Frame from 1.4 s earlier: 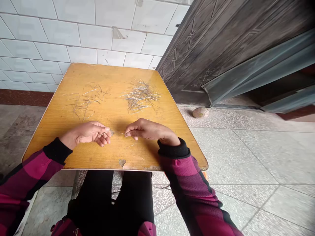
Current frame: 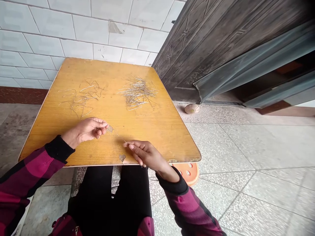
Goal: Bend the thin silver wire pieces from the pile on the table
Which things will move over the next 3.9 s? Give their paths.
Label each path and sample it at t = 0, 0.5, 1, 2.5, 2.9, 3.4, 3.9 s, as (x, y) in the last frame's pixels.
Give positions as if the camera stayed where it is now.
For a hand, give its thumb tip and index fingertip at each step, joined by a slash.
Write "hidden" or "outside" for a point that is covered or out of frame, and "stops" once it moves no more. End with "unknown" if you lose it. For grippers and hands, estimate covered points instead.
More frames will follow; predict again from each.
thin silver wire piece: (117, 138) (116, 148) (114, 141) (111, 142) (105, 146) (99, 144) (98, 146)
left hand: (107, 126)/(105, 128) (110, 130)/(107, 132) (110, 132)/(107, 134) (107, 124)/(107, 126) (108, 125)/(108, 129) (113, 131)/(112, 133) (114, 127)/(112, 129)
right hand: (129, 145)/(122, 146) (124, 171)/(119, 175) (158, 185)/(150, 174) (117, 154)/(114, 149) (111, 156)/(107, 153) (103, 152)/(97, 150) (109, 149)/(106, 149)

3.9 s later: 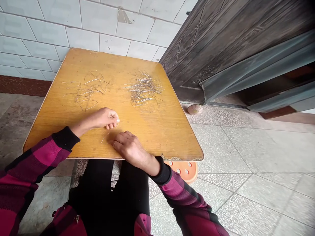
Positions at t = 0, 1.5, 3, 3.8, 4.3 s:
thin silver wire piece: (103, 140) (117, 128) (120, 127) (125, 126) (125, 126)
left hand: (119, 122)/(117, 123) (112, 130)/(105, 136) (118, 136)/(117, 121) (83, 92)/(84, 100) (84, 100)/(83, 101)
right hand: (113, 144)/(110, 143) (118, 135)/(116, 135) (125, 117)/(126, 117) (137, 108)/(142, 118) (142, 107)/(138, 108)

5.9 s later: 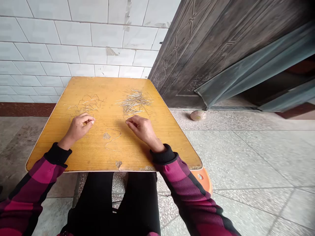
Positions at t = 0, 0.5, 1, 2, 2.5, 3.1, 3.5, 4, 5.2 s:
thin silver wire piece: (113, 138) (113, 137) (113, 133) (129, 125) (138, 120) stops
thin silver wire piece: (101, 119) (110, 127) (110, 118) (113, 132) (110, 135) (112, 137) (109, 135) stops
left hand: (92, 122)/(94, 123) (96, 124)/(99, 126) (94, 122)/(96, 125) (101, 130)/(101, 133) (111, 140)/(109, 144) (108, 136)/(109, 140) (106, 133)/(107, 138) (107, 136)/(107, 140) (105, 132)/(106, 132)
right hand: (127, 122)/(126, 124) (110, 150)/(106, 144) (116, 140)/(115, 140) (113, 131)/(107, 127) (113, 133)/(106, 133) (113, 130)/(110, 124) (111, 131)/(107, 126) (111, 133)/(110, 133) (111, 132)/(108, 128)

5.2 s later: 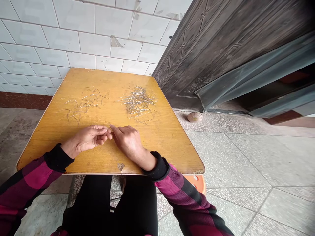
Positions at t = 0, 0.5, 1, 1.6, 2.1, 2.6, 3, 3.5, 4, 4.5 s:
thin silver wire piece: (111, 132) (112, 130) (114, 132) (117, 134) (116, 137) (112, 136) (113, 139) (110, 139) (107, 140) (104, 148)
left hand: (107, 131)/(109, 132) (104, 129)/(106, 129) (101, 128)/(104, 128) (94, 124)/(97, 121) (94, 125)/(97, 122) (96, 127)/(99, 126) (100, 127)/(102, 128) (101, 126)/(102, 126) (100, 125)/(101, 124) (104, 129)/(105, 129)
right hand: (113, 132)/(110, 127) (114, 133)/(112, 130) (117, 134)/(113, 135) (120, 136)/(120, 143) (127, 144)/(121, 141) (146, 155)/(141, 156) (116, 145)/(116, 136) (113, 146)/(110, 145) (110, 147)/(108, 147) (108, 158)/(105, 152)

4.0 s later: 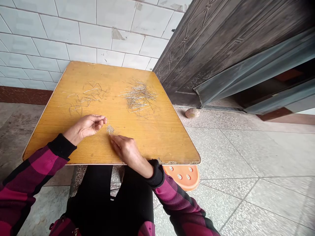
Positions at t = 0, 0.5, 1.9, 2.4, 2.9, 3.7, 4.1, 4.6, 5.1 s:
thin silver wire piece: (109, 133) (106, 140) (118, 132) (117, 139) (121, 135) (121, 137) (122, 131) (123, 133) (124, 133)
left hand: (102, 119)/(104, 117) (106, 123)/(107, 123) (114, 133)/(118, 133) (110, 150)/(120, 146) (110, 148)/(117, 145) (112, 146)/(118, 145) (114, 135)/(119, 130) (115, 137)/(114, 140) (116, 137)/(115, 142)
right hand: (112, 140)/(110, 140) (111, 150)/(107, 145) (118, 144)/(114, 143) (119, 143)/(116, 144) (142, 145)/(137, 141) (144, 144)/(138, 136) (132, 125)/(128, 123) (130, 124)/(131, 127) (133, 125)/(132, 123)

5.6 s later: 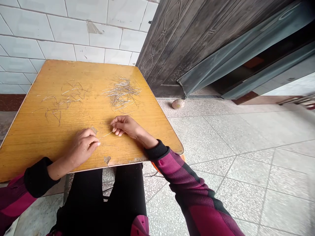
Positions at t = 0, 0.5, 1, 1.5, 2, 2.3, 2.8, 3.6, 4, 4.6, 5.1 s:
thin silver wire piece: (107, 134) (105, 134) (100, 137) (100, 137) (100, 137) (100, 137) (101, 137) (118, 111) (116, 113) hidden hidden
thin silver wire piece: hidden hidden hidden hidden hidden hidden hidden (47, 113) (53, 110) (103, 119) (109, 129)
left hand: (98, 141)/(98, 145) (97, 140)/(99, 136) (85, 127)/(82, 118) (71, 118)/(67, 114) (68, 119)/(66, 116) (68, 120)/(67, 116) (63, 120)/(63, 118) (35, 113)/(40, 114) (49, 114)/(52, 118) (100, 123)/(103, 124) (90, 113)/(93, 118)
right hand: (112, 126)/(111, 125) (113, 121)/(114, 125) (125, 133)/(125, 133) (116, 148)/(115, 141) (115, 146)/(113, 143) (112, 145)/(113, 146) (110, 144)/(109, 146) (127, 111)/(122, 111) (124, 115)/(120, 116) (108, 122)/(102, 120) (111, 129)/(108, 132)

